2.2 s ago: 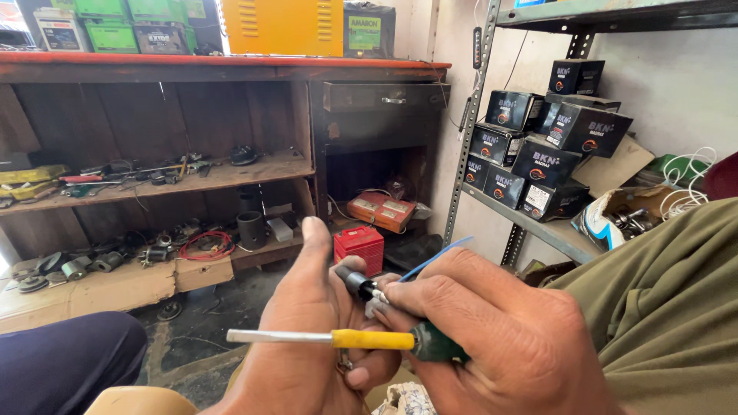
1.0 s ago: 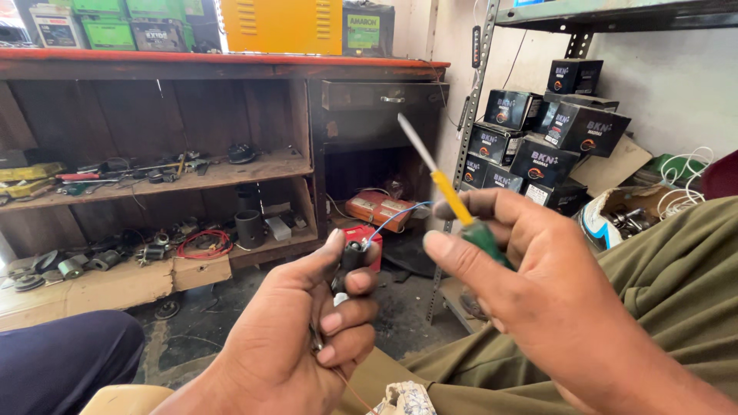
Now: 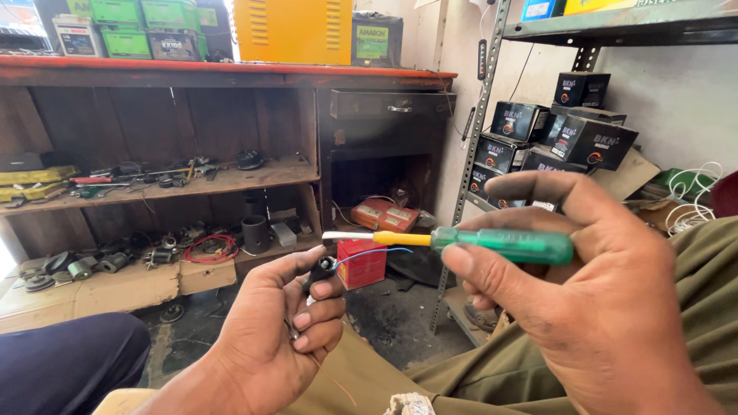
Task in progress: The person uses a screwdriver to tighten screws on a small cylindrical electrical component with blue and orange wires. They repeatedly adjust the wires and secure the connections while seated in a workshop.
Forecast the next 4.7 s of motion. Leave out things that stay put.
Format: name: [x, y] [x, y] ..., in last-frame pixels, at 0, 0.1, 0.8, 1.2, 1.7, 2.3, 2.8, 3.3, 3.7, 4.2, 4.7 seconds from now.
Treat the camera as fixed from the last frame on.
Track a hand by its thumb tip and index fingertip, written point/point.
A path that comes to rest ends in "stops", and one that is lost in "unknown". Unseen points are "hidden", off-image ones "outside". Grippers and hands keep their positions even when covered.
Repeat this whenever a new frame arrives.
green-handled screwdriver with yellow sleeve: [447, 240] [450, 239] [448, 259] [448, 260] [448, 261] [445, 265] [451, 261] [523, 273] [488, 295] [466, 292] [464, 294]
black cylindrical socket with blue wire: [322, 271] [322, 269] [329, 273] [329, 273] [330, 276] [334, 278] [338, 273] [342, 267] [331, 253] [323, 254] [327, 259]
metal terminal with orange wire: [293, 332] [293, 331] [295, 335] [296, 335] [297, 338] [300, 342] [304, 343] [303, 339] [295, 329] [331, 356] [324, 354]
small white plastic plug: [310, 301] [310, 300] [315, 301] [315, 301] [316, 303] [316, 306] [319, 304] [326, 299] [314, 284] [302, 278] [305, 275]
left hand: [316, 249]/[322, 274] [316, 249]/[324, 273] [326, 247]/[324, 276] [326, 247]/[326, 274] [330, 250]/[328, 276] [336, 251]/[338, 274] [332, 239]/[337, 271] [331, 237]/[350, 247] [308, 228]/[329, 255] [307, 215]/[317, 242] [309, 215]/[321, 238]
right hand: [461, 252]/[489, 197] [468, 245]/[496, 194] [450, 266]/[476, 227] [448, 267]/[476, 228] [448, 271]/[473, 228] [446, 274]/[470, 237] [451, 265]/[483, 221] [518, 250]/[583, 183] [487, 257]/[525, 215] [436, 294]/[493, 222] [437, 294]/[491, 226]

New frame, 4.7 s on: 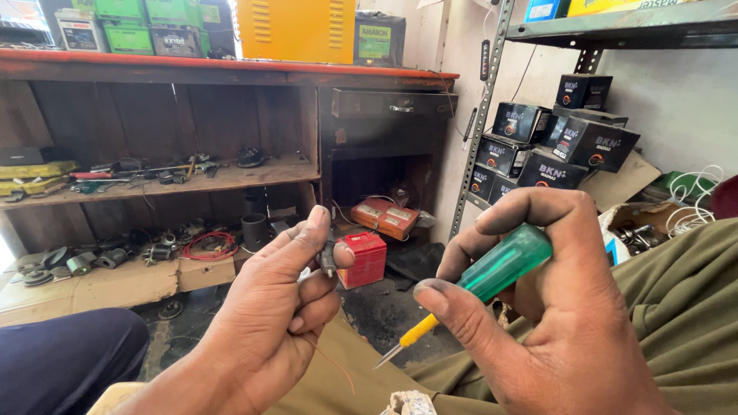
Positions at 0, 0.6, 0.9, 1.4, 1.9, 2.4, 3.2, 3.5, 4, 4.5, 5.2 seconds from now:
green-handled screwdriver with yellow sleeve: [464, 294] [467, 284] [467, 264] [479, 263] [479, 267] [476, 269] [474, 267] [477, 269] [483, 273] [429, 181] [415, 254]
black cylindrical socket with blue wire: [326, 257] [347, 269] [348, 246] [344, 259] [335, 264] [338, 266] [342, 269] [339, 270] [311, 246] [351, 191] [352, 249]
metal terminal with orange wire: [323, 353] [324, 370] [320, 372] [319, 373] [316, 373] [317, 372] [320, 373] [324, 376] [291, 309] [359, 243] [374, 213]
small white plastic plug: [304, 273] [312, 284] [315, 289] [323, 293] [320, 293] [320, 293] [321, 293] [324, 297] [342, 252] [357, 215] [360, 281]
left hand: [310, 213]/[321, 236] [338, 229]/[355, 257] [322, 222]/[331, 256] [327, 225]/[333, 265] [330, 228]/[334, 264] [333, 229]/[343, 262] [333, 232]/[339, 264] [327, 236]/[335, 272] [298, 217]/[316, 244] [339, 161]/[357, 174] [345, 224]/[369, 240]
right hand: [437, 294]/[491, 226] [445, 279]/[500, 203] [470, 249]/[514, 225] [482, 261]/[560, 220] [480, 268]/[557, 226] [474, 271]/[551, 230] [468, 267]/[539, 233] [476, 270]/[541, 235] [455, 279]/[499, 234] [388, 210]/[386, 200] [371, 268]/[367, 271]

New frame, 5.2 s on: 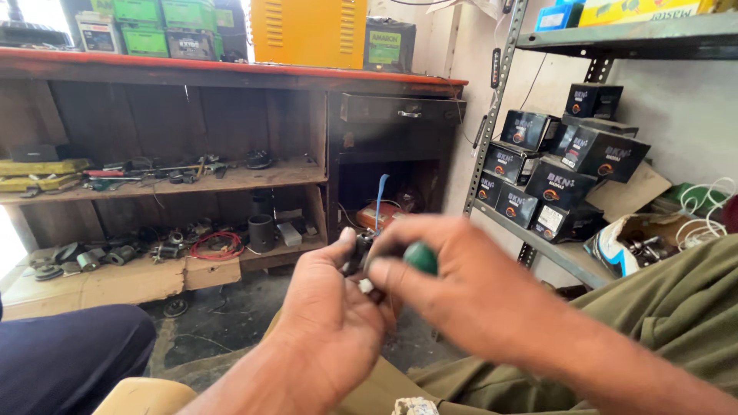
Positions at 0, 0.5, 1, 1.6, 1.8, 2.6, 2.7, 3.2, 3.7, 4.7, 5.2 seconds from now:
green-handled screwdriver with yellow sleeve: [421, 259] [492, 201] [494, 213] [485, 216] [487, 216] [504, 210] [505, 209] [512, 249] [513, 249] [497, 218] [483, 225]
black cylindrical socket with blue wire: [357, 252] [356, 231] [359, 228] [364, 226] [364, 226] [368, 228] [368, 227] [367, 230] [360, 231] [355, 235] [366, 235]
metal terminal with orange wire: [381, 217] [399, 186] [387, 207] [388, 207] [389, 207] [401, 194] [399, 194] [417, 175] [412, 172] [389, 212] [385, 228]
left hand: [351, 227]/[375, 244] [339, 206]/[361, 230] [338, 200]/[362, 230] [339, 202]/[362, 228] [340, 201]/[362, 226] [342, 209]/[364, 232] [342, 208]/[366, 231] [342, 209]/[365, 234] [336, 204]/[359, 234] [332, 215]/[352, 239] [342, 212]/[367, 233]
right hand: [377, 272]/[373, 275] [419, 200]/[416, 191] [417, 211]/[412, 203] [410, 211]/[402, 203] [409, 216]/[405, 207] [410, 217]/[423, 183] [412, 215]/[424, 181] [427, 200]/[426, 181] [431, 196]/[425, 174] [411, 215]/[397, 205] [407, 231]/[394, 221]

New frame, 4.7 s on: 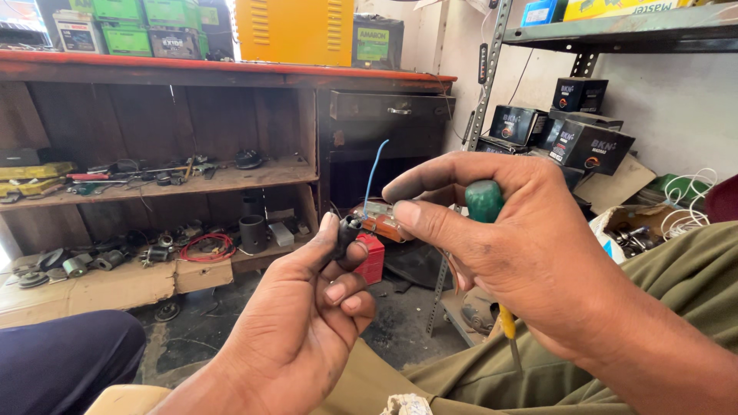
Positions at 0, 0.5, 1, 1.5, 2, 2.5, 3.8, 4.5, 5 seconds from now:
green-handled screwdriver with yellow sleeve: [487, 213] [473, 221] [472, 222] [471, 222] [467, 222] [462, 228] [494, 287] [490, 207] [469, 229]
black cylindrical socket with blue wire: [346, 234] [357, 233] [364, 241] [377, 237] [376, 237] [369, 240] [366, 240] stops
metal terminal with orange wire: [379, 210] [376, 226] [384, 237] [395, 235] [389, 227] [387, 226] [395, 201] [387, 210] [376, 229]
left hand: [323, 214]/[343, 237] [333, 210]/[358, 231] [341, 214]/[365, 228] [358, 221]/[374, 229] [353, 220]/[375, 238] [345, 216]/[374, 238] [340, 208]/[372, 238] [333, 200]/[367, 234] [329, 205]/[364, 239]
right hand: [402, 212]/[387, 203] [398, 228]/[385, 219] [404, 233]/[392, 228] [411, 232]/[406, 229] [403, 233]/[394, 216] [397, 232]/[390, 211] [419, 203]/[400, 226] [403, 220]/[405, 202] [394, 239]/[388, 226]

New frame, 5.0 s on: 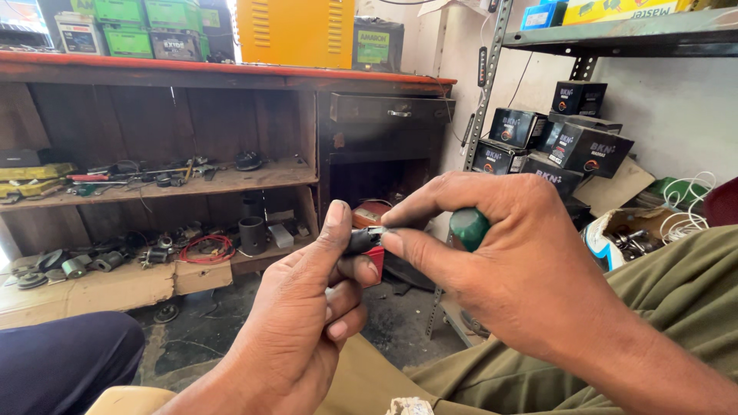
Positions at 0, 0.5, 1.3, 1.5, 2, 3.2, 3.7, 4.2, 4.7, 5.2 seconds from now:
green-handled screwdriver with yellow sleeve: [469, 231] [472, 228] [472, 234] [473, 233] [465, 236] [484, 218] [479, 229] [495, 212] [505, 279] [498, 274]
black cylindrical socket with blue wire: [361, 241] [369, 243] [365, 243] [366, 243] [368, 246] [366, 241] [369, 247] [386, 238] [373, 240] [367, 240]
metal terminal with orange wire: [376, 231] [386, 238] [380, 237] [381, 237] [383, 241] [382, 227] [383, 236] [398, 220] [394, 217] [388, 222]
left hand: [330, 207]/[364, 240] [341, 209]/[372, 238] [338, 212]/[369, 242] [337, 211]/[369, 240] [339, 215]/[372, 242] [337, 208]/[372, 231] [340, 216]/[363, 242] [357, 216]/[379, 233] [345, 208]/[390, 245] [341, 208]/[383, 236]
right hand: [394, 241]/[388, 228] [402, 244]/[399, 230] [398, 245]/[392, 230] [399, 244]/[393, 233] [403, 248]/[402, 234] [398, 226]/[399, 220] [403, 241]/[382, 229] [415, 208]/[409, 205] [424, 193]/[409, 213] [416, 196]/[394, 204]

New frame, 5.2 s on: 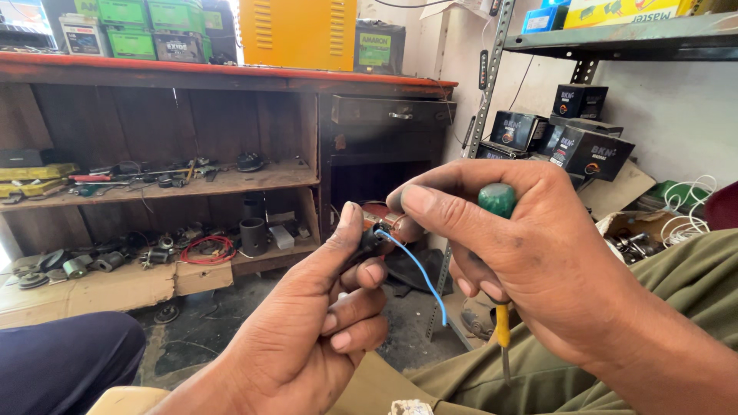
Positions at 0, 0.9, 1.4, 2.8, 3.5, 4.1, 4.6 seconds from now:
green-handled screwdriver with yellow sleeve: [499, 277] [488, 216] [486, 224] [491, 215] [487, 216] [496, 216] [490, 221]
black cylindrical socket with blue wire: [368, 242] [362, 230] [370, 238] [375, 221] [375, 219] [376, 216] [373, 222]
metal terminal with orange wire: [390, 224] [381, 209] [387, 217] [398, 206] [396, 204] stops
left hand: [342, 209]/[384, 238] [330, 202]/[361, 238] [339, 208]/[371, 237] stops
right hand: [418, 198]/[395, 206] [407, 206]/[394, 203] [397, 224]/[386, 208] [410, 211]/[401, 202] stops

